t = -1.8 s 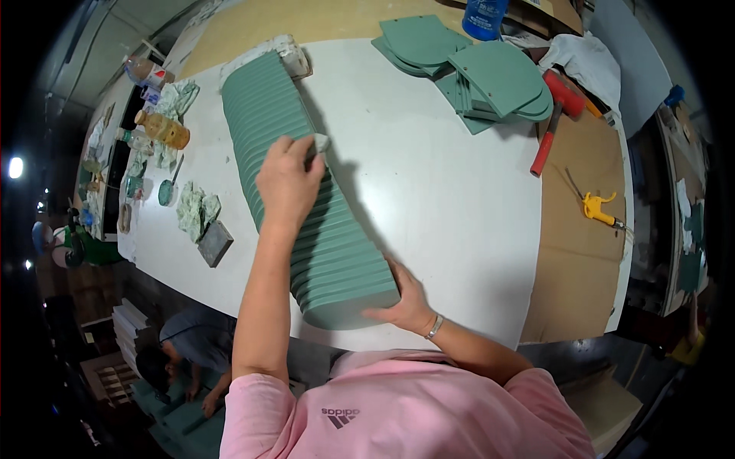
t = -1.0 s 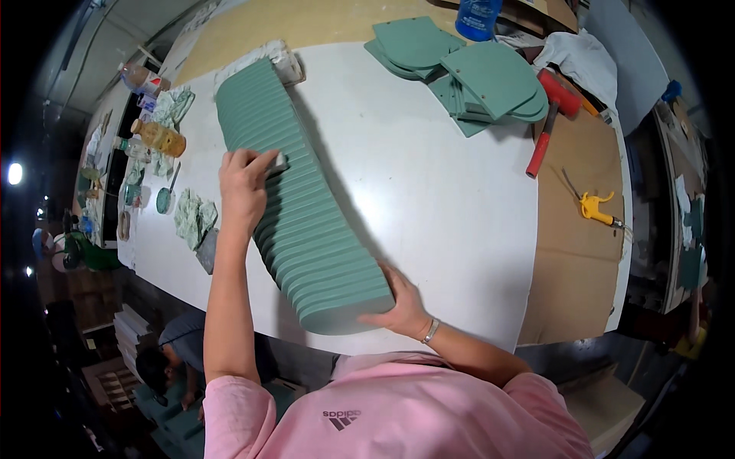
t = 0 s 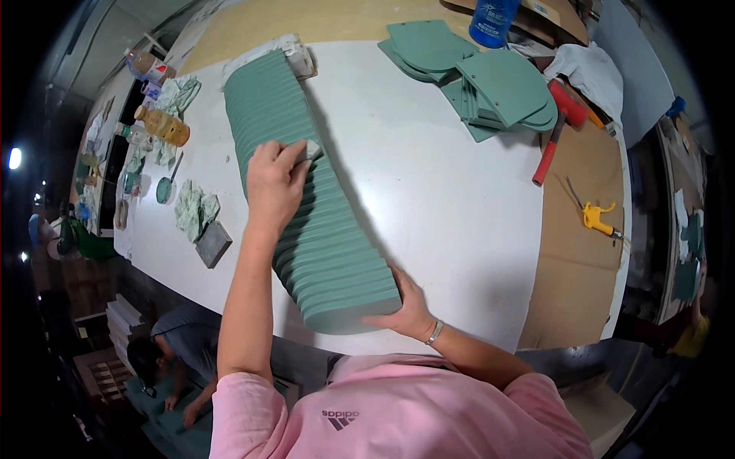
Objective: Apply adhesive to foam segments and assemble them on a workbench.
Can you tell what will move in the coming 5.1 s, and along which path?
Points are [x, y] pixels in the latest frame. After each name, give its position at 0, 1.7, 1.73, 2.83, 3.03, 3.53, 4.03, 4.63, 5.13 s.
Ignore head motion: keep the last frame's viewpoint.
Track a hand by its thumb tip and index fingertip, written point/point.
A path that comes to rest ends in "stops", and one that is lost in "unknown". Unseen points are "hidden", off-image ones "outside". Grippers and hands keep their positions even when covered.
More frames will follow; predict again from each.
small grey-green sanding sponge: [310, 150] [327, 151] [329, 149] [255, 213] [249, 205] [281, 188] [283, 204] [255, 238] [279, 221]
left hand: [298, 165]/[300, 144] [313, 158]/[324, 145] [311, 157]/[322, 143] [259, 222]/[250, 208] [253, 214]/[245, 204] [269, 205]/[263, 188] [268, 220]/[266, 205] [261, 246]/[254, 234] [278, 235]/[268, 225]
right hand: [364, 318]/[382, 261] [367, 317]/[384, 262] [366, 317]/[384, 262] [373, 316]/[389, 263] [374, 315]/[390, 264] [377, 314]/[391, 266] [376, 313]/[391, 264] [376, 313]/[391, 268] [380, 309]/[395, 266]

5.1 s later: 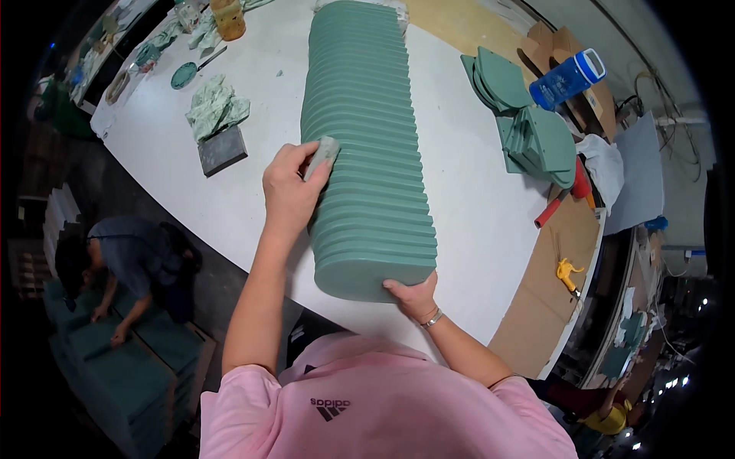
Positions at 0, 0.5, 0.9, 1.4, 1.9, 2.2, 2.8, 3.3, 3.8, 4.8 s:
small grey-green sanding sponge: [324, 155] [294, 190] [297, 211] [307, 194] [305, 234] [301, 230] [307, 196] [307, 264] [311, 252] [304, 251]
left hand: [316, 168]/[309, 153] [300, 188]/[292, 179] [304, 209]/[297, 203] [307, 206]/[302, 200] [309, 239]/[301, 224] [302, 236]/[297, 222] [300, 210]/[298, 194] [304, 265]/[304, 252] [310, 259]/[310, 247] [306, 251]/[299, 238]
right hand: [380, 283]/[404, 247] [383, 281]/[406, 250] [385, 279]/[407, 250] [390, 279]/[409, 251] [402, 275]/[418, 252] [406, 275]/[420, 253] [401, 279]/[422, 251] [402, 279]/[422, 256] [409, 277]/[427, 256] [408, 276]/[425, 257]

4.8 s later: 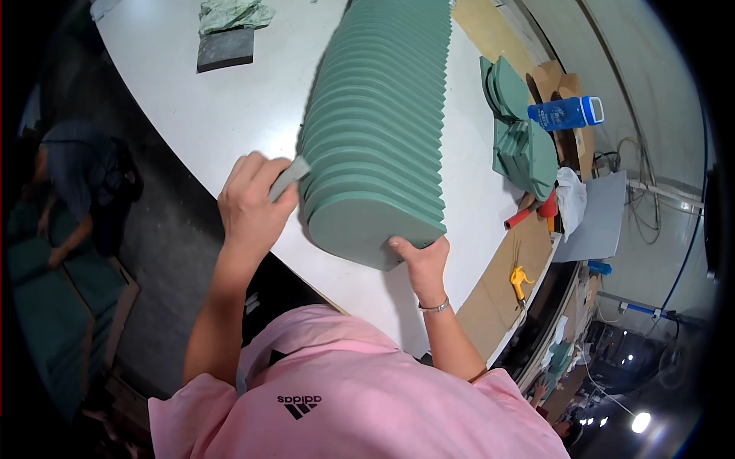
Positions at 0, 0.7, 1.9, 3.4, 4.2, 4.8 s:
small grey-green sanding sponge: [291, 177] [303, 202] [334, 185] [304, 194] [298, 220] [301, 213]
left hand: [291, 178]/[290, 159] [307, 205]/[301, 194] [316, 197]/[325, 178] [300, 200]/[310, 178] [304, 220]/[298, 211] [305, 208]/[294, 210]

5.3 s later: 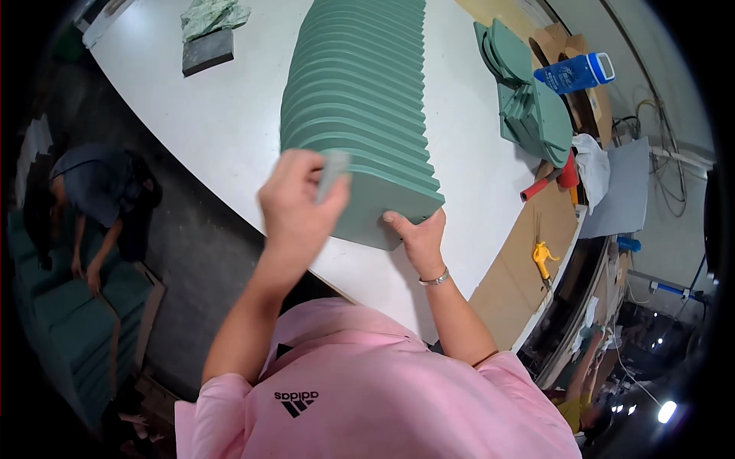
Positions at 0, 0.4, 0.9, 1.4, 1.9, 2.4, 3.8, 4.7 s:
small grey-green sanding sponge: [333, 172] [352, 179] [290, 189] [269, 134] [306, 68] [283, 100] [378, 26] [368, 11]
long stack of green rounded panels: [356, 88] [356, 89] [356, 86] [357, 77] [363, 79] [367, 81] [354, 81] [348, 72]
left hand: [331, 180]/[318, 172] [343, 186]/[334, 175] [298, 192]/[287, 186] [280, 134]/[271, 129] [300, 78]/[296, 70] [290, 91]/[284, 87] [379, 14]/[396, 15] [361, 8]/[381, 6]
right hand: [383, 214]/[401, 191] [382, 213]/[399, 190] [382, 214]/[400, 191] [388, 210]/[421, 196] [423, 219]/[431, 216] [424, 222]/[431, 219] [389, 241]/[411, 241] [380, 242]/[405, 238]

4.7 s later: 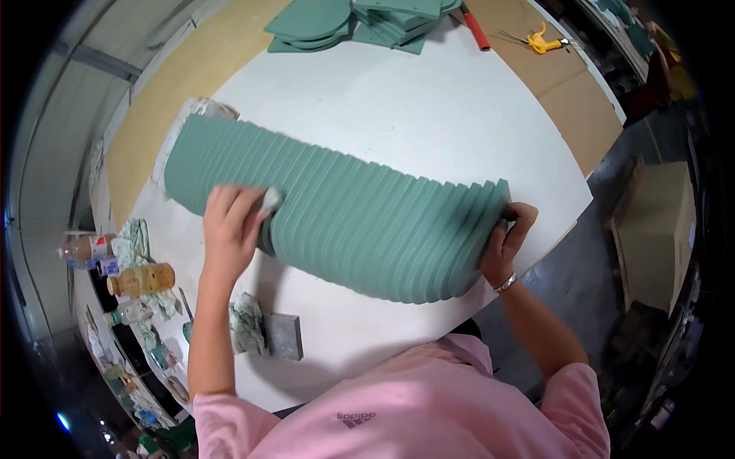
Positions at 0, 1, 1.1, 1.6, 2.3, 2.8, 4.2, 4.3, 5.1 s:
small grey-green sanding sponge: [271, 201] [296, 276] [293, 274] [288, 208] [285, 197] [286, 177] [243, 238] [252, 231] [312, 258]
long stack of green rounded panels: [327, 212] [328, 191] [328, 191] [332, 195] [332, 199] [335, 202] [332, 207] [334, 205] [332, 192]
left hand: [264, 206]/[265, 187] [297, 266]/[287, 271] [299, 275]/[290, 280] [286, 222]/[275, 215] [276, 204]/[274, 194] [273, 190]/[274, 178] [252, 240]/[243, 242] [258, 233]/[248, 236] [323, 256]/[311, 264]
right hand: [500, 228]/[507, 207] [510, 213]/[512, 201] [510, 213]/[511, 201] [508, 216]/[511, 204] [502, 215]/[506, 200] [501, 217]/[506, 203] [500, 220]/[506, 205] [501, 220]/[507, 205] [505, 211]/[508, 201]

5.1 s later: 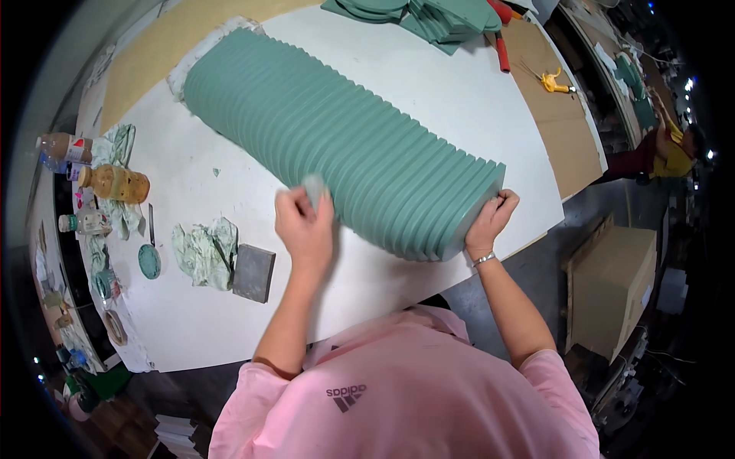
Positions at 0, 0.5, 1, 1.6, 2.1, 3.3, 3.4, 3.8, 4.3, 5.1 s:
small grey-green sanding sponge: [315, 190] [332, 219] [350, 186] [295, 200] [294, 115] [292, 66] [307, 52] [294, 59] [289, 55] [275, 47]
long stack of green rounded panels: [339, 146] [339, 148] [340, 145] [335, 145] [331, 147] [323, 163] stops
left hand: [327, 191]/[312, 197] [337, 220]/[326, 217] [358, 190]/[342, 186] [295, 203]/[285, 194] [277, 121]/[284, 105] [281, 75]/[287, 58] [293, 60]/[297, 44] [281, 66]/[288, 52] [281, 63]/[276, 53] [278, 50]/[263, 54]
right hand: [491, 203]/[495, 195] [491, 202]/[494, 196] [489, 199]/[493, 194] [491, 202]/[495, 195] [493, 209]/[496, 202] [489, 216]/[492, 212] stops

